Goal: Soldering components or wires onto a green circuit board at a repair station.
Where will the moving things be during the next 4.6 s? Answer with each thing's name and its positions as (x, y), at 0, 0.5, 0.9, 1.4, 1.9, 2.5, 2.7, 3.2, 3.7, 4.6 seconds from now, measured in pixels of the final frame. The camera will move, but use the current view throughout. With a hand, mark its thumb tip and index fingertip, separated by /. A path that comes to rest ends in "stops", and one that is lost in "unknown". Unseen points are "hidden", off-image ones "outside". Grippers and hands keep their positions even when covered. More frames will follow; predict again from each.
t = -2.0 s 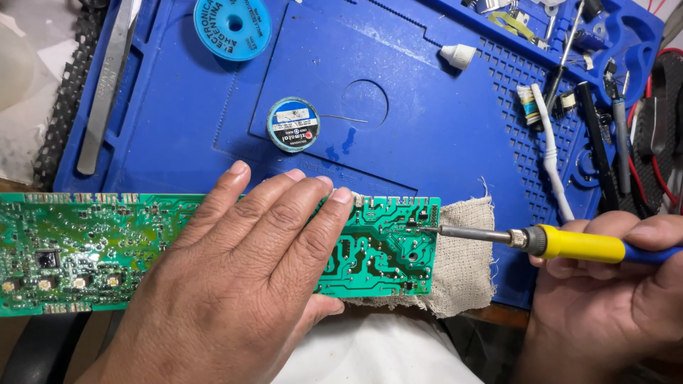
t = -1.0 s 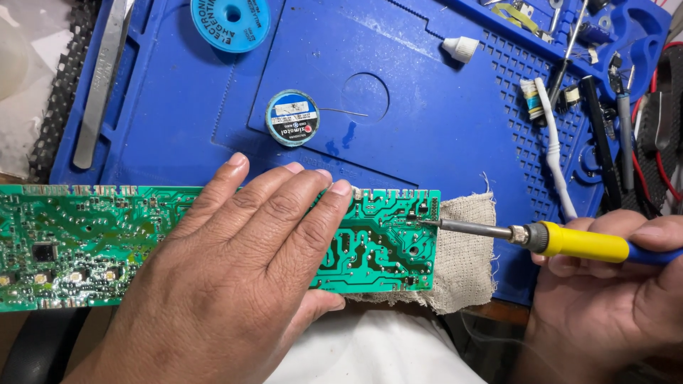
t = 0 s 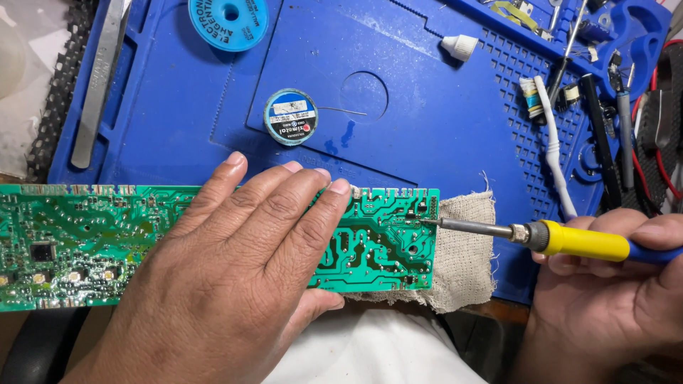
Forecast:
right hand: outside/(645, 237) outside/(651, 236) outside/(643, 237) outside/(644, 237) outside/(644, 237) outside/(646, 239) outside/(642, 237) outside/(642, 238) outside/(640, 236) (680, 270)/(634, 244)

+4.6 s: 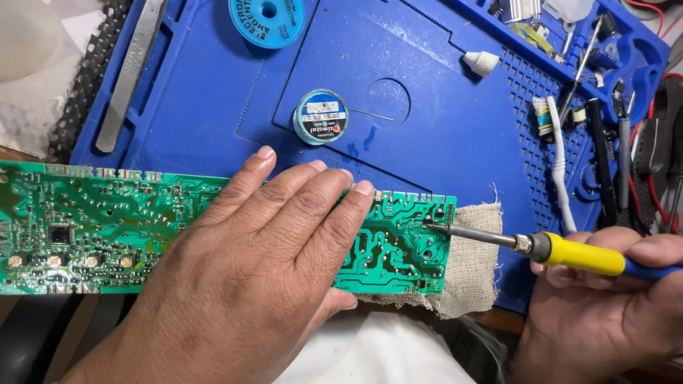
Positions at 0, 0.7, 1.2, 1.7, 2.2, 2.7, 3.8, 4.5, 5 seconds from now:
soldering iron with yellow and blue handle: (567, 254) (564, 258) (563, 258) (566, 255) (567, 253) (566, 289) (569, 247) stops
small solder wire spool: (320, 117) (320, 117) (320, 117) (320, 117) (320, 117) (320, 117) (430, 259) (424, 250) (429, 255)
left hand: (351, 309)/(361, 193) (350, 316)/(361, 198) (353, 315)/(363, 198) (350, 313)/(363, 194) (351, 309)/(363, 193) (362, 245)/(369, 147) (419, 263)/(423, 226) (416, 254)/(408, 239) (421, 251)/(411, 237)
right hand: outside/(643, 256) outside/(642, 260) outside/(642, 258) outside/(643, 254) outside/(647, 253) (682, 311)/(645, 295) outside/(651, 247) stops

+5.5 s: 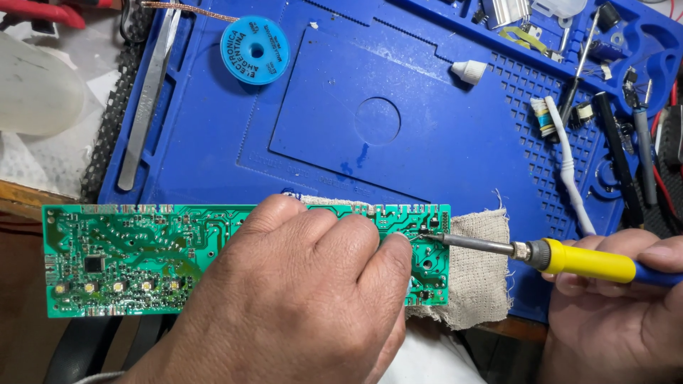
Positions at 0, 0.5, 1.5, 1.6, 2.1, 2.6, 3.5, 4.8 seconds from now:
left hand: (401, 282)/(383, 273) (400, 279)/(382, 277) (346, 208)/(340, 115) (368, 275)/(369, 169) (363, 322)/(377, 217) (362, 329)/(370, 220) stops

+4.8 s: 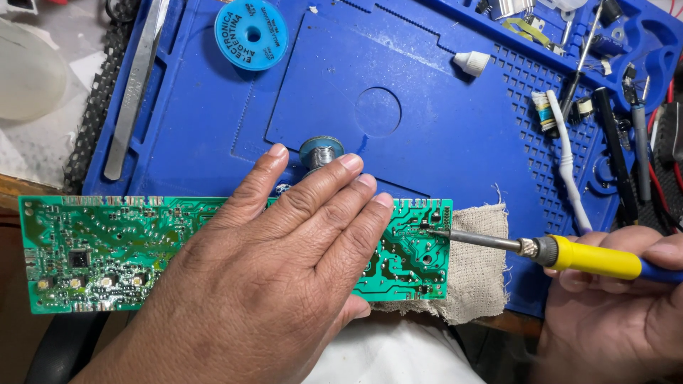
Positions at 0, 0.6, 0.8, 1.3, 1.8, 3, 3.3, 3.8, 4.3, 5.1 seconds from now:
small solder wire spool: (321, 156) (321, 156) (321, 156) (321, 156) (316, 134) hidden hidden hidden hidden (281, 112)
left hand: (368, 317)/(382, 205) (367, 315)/(384, 205) (366, 312)/(383, 204) (368, 309)/(386, 207) (322, 197)/(337, 140) (409, 261)/(390, 282) (407, 264)/(390, 282) (409, 262)/(390, 282) (355, 205)/(357, 168) (356, 310)/(363, 204)
right hand: outside/(660, 256) outside/(661, 257) outside/(659, 250) outside/(657, 246) outside/(654, 252) outside/(647, 252) stops

